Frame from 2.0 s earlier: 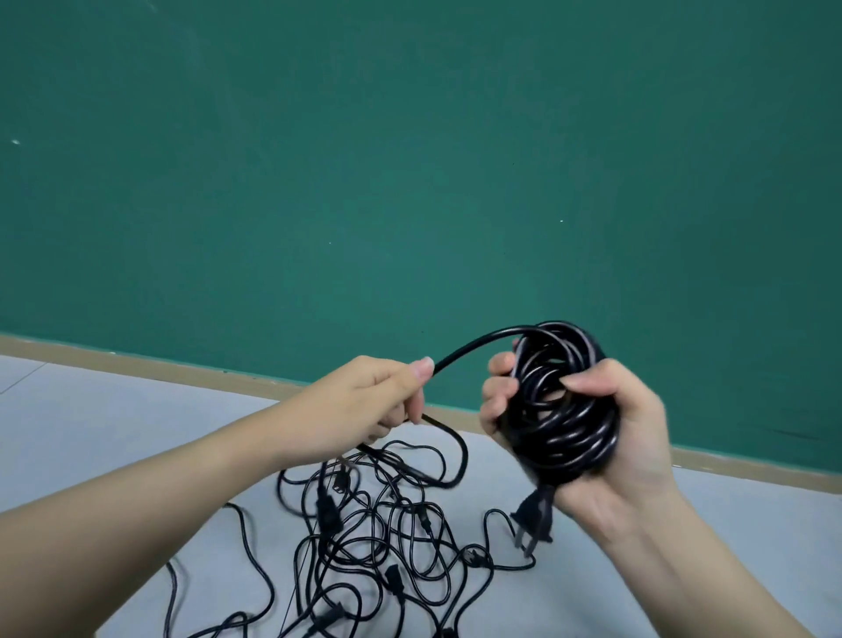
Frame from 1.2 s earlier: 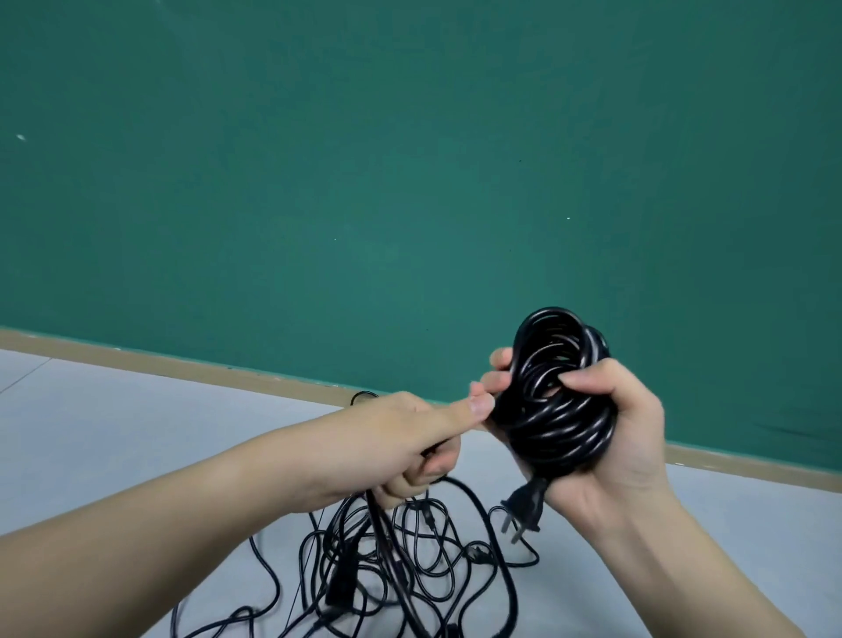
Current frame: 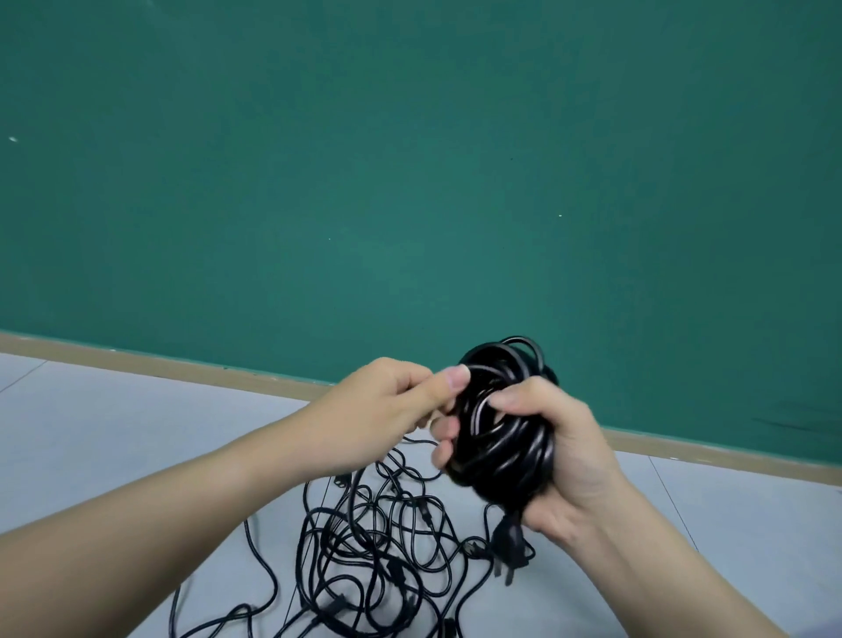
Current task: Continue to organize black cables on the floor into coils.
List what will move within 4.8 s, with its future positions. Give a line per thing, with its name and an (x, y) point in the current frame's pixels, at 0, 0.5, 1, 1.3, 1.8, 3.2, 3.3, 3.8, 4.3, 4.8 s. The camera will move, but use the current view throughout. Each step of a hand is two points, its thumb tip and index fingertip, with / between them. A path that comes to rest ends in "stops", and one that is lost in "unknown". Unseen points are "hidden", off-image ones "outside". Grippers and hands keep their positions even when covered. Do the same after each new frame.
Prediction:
black power cable coil: (503, 428) (526, 399) (570, 367) (607, 363) (491, 447) (493, 417) (492, 412) (526, 371) (525, 371) (574, 350)
left hand: (475, 374)/(430, 432) (468, 386)/(430, 443) (500, 404)/(443, 489) (443, 401)/(406, 423) (467, 415)/(419, 416) (462, 373)/(429, 447) (465, 369)/(413, 459) (493, 367)/(462, 471) (464, 390)/(444, 431) (465, 427)/(454, 462)
right hand: (488, 415)/(443, 394) (516, 381)/(460, 369) (579, 307)/(541, 322) (597, 310)/(583, 328) (440, 453)/(423, 426) (471, 403)/(426, 406) (477, 397)/(424, 389) (530, 329)/(486, 335) (521, 347)/(493, 348) (572, 311)/(553, 313)

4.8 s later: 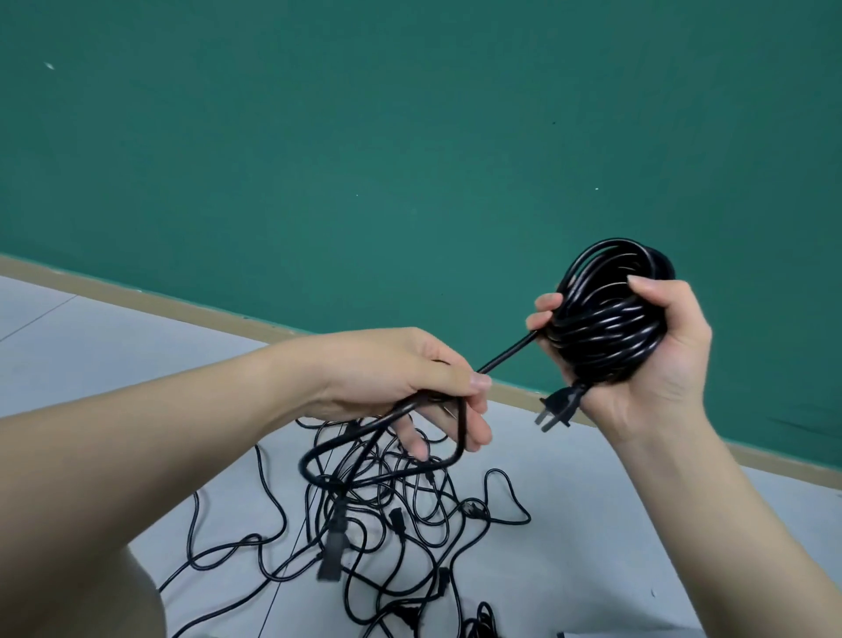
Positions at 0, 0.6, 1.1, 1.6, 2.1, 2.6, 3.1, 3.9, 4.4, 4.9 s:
black power cable coil: (608, 313) (634, 313) (630, 317) (636, 329) (645, 334) (681, 338) (661, 335) (611, 336) (604, 326) (596, 329)
left hand: (489, 380)/(475, 411) (425, 309)/(432, 348) (421, 308)/(403, 338) (425, 325)/(415, 351) (440, 451)/(460, 371) (426, 357)/(421, 372) (416, 300)/(414, 326) (449, 356)/(460, 368) (477, 381)/(472, 384) (478, 308)/(453, 359)
right hand: (610, 275)/(589, 276) (635, 279)/(626, 288) (630, 285)/(622, 296) (632, 298)/(623, 303) (642, 303)/(634, 307) (683, 302)/(673, 306) (665, 301)/(654, 306) (613, 301)/(599, 305) (606, 290)/(594, 298) (591, 298)/(584, 308)

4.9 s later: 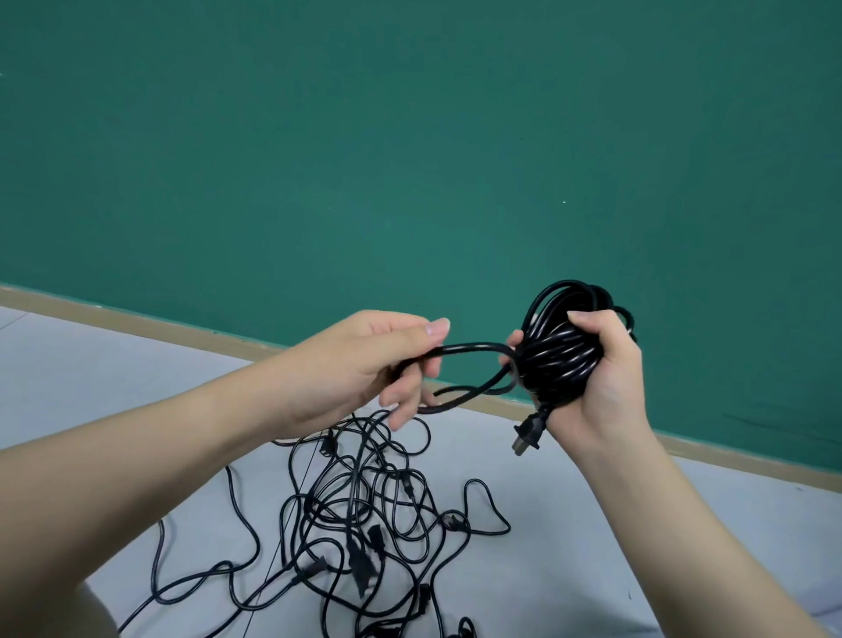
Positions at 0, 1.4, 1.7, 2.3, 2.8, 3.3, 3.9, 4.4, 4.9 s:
black power cable coil: (563, 345) (566, 334) (510, 361) (389, 454) (480, 375) (495, 373) (438, 427) (414, 450) (360, 486)
left hand: (448, 327)/(424, 378) (439, 390)/(428, 417) (448, 365)/(428, 382) (429, 365)/(373, 360) (418, 364)/(398, 401) (416, 389)/(387, 419) (428, 436)/(415, 438) (405, 377)/(389, 394) (449, 418)/(388, 422)
right hand: (559, 313)/(552, 323) (560, 301)/(558, 317) (471, 337)/(486, 350) (366, 463)/(338, 453) (472, 357)/(437, 358) (487, 359)/(444, 363) (409, 469)/(420, 427) (403, 498)/(383, 452) (356, 550)/(332, 509)

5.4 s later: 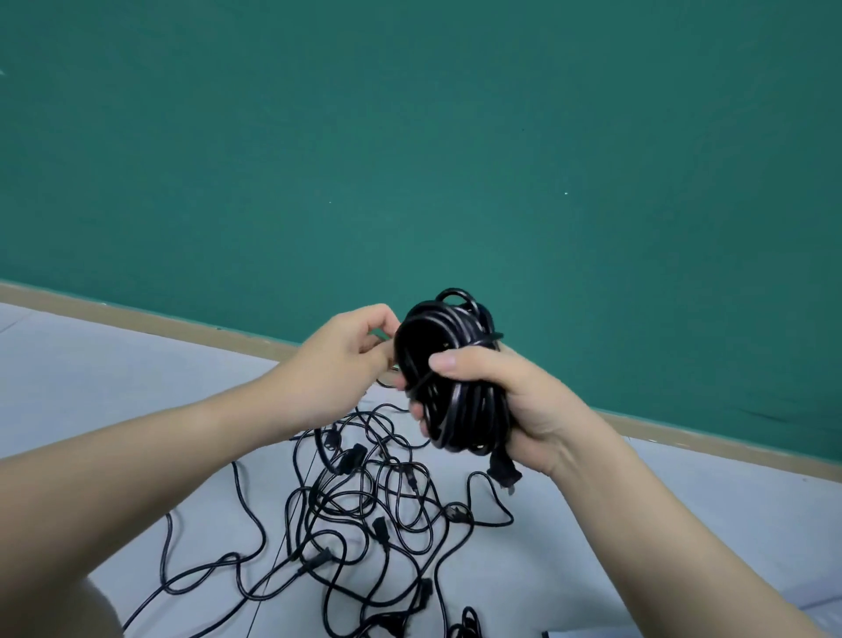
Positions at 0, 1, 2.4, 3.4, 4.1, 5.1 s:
black power cable coil: (451, 376) (435, 378) (422, 348) (463, 351) (452, 344) (461, 360)
left hand: (393, 347)/(398, 360) (464, 386)/(375, 420) (433, 328)/(376, 396) (441, 321)/(404, 394) (449, 352)/(407, 403) (454, 321)/(408, 384)
right hand: (429, 370)/(397, 361) (400, 414)/(466, 309) (395, 383)/(433, 347) (442, 373)/(425, 359) (426, 392)/(463, 362) (444, 412)/(430, 393)

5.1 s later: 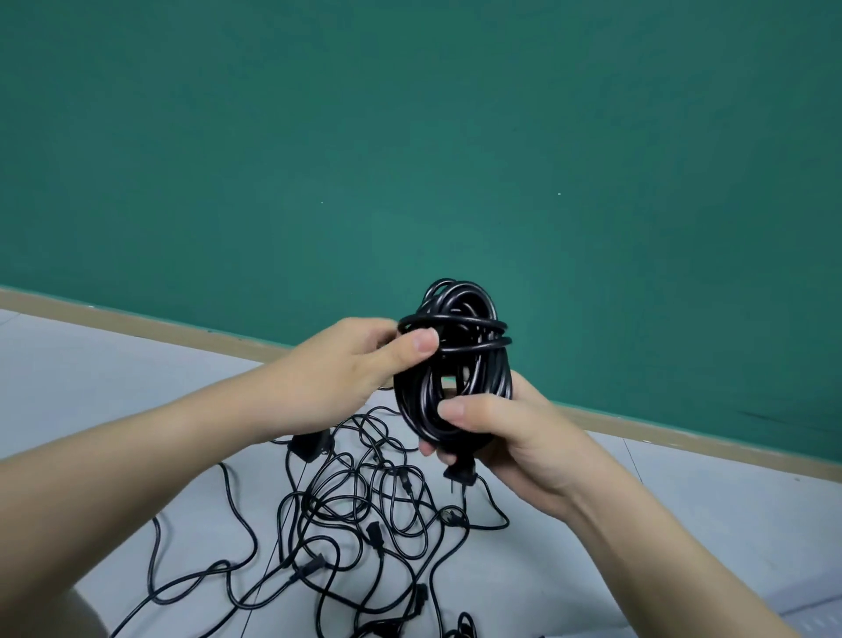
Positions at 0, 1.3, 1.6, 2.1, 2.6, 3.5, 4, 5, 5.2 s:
black power cable coil: (454, 362) (441, 339) (462, 334) (452, 345) (445, 349) (429, 387) (432, 397) (450, 378) (442, 392)
left hand: (447, 321)/(400, 386) (427, 346)/(410, 355) (416, 345)/(426, 345) (406, 380)/(424, 367) (413, 329)/(392, 382) (408, 404)/(359, 400) (407, 401)/(384, 413) (437, 388)/(456, 368) (436, 395)/(453, 394)
right hand: (436, 415)/(422, 395) (414, 387)/(436, 354) (437, 375)/(456, 327) (405, 361)/(435, 332) (412, 390)/(437, 340) (388, 436)/(416, 378) (389, 423)/(413, 399) (424, 412)/(410, 393) (421, 429)/(404, 410)

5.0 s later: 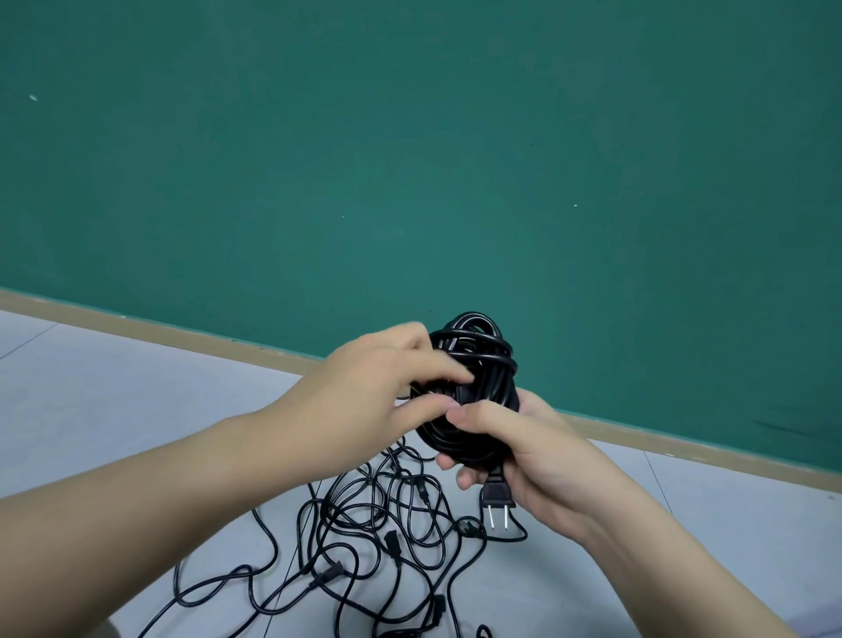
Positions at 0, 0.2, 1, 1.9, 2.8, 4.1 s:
black power cable coil: (471, 387) (462, 400) (460, 395) (513, 499) (505, 593) (510, 614)
loose black power cable: (468, 526) (468, 526) (468, 526) (468, 526) (468, 526) (451, 516)
left hand: (460, 396)/(477, 377) (458, 402)/(474, 402) (467, 399)/(459, 373) (503, 489)/(490, 466) (503, 598)/(496, 580) (433, 524)/(437, 530)
right hand: (447, 418)/(433, 400) (444, 435)/(427, 417) (445, 428)/(427, 405) (509, 483)/(490, 489) (514, 609)/(507, 605) (478, 540)/(478, 528)

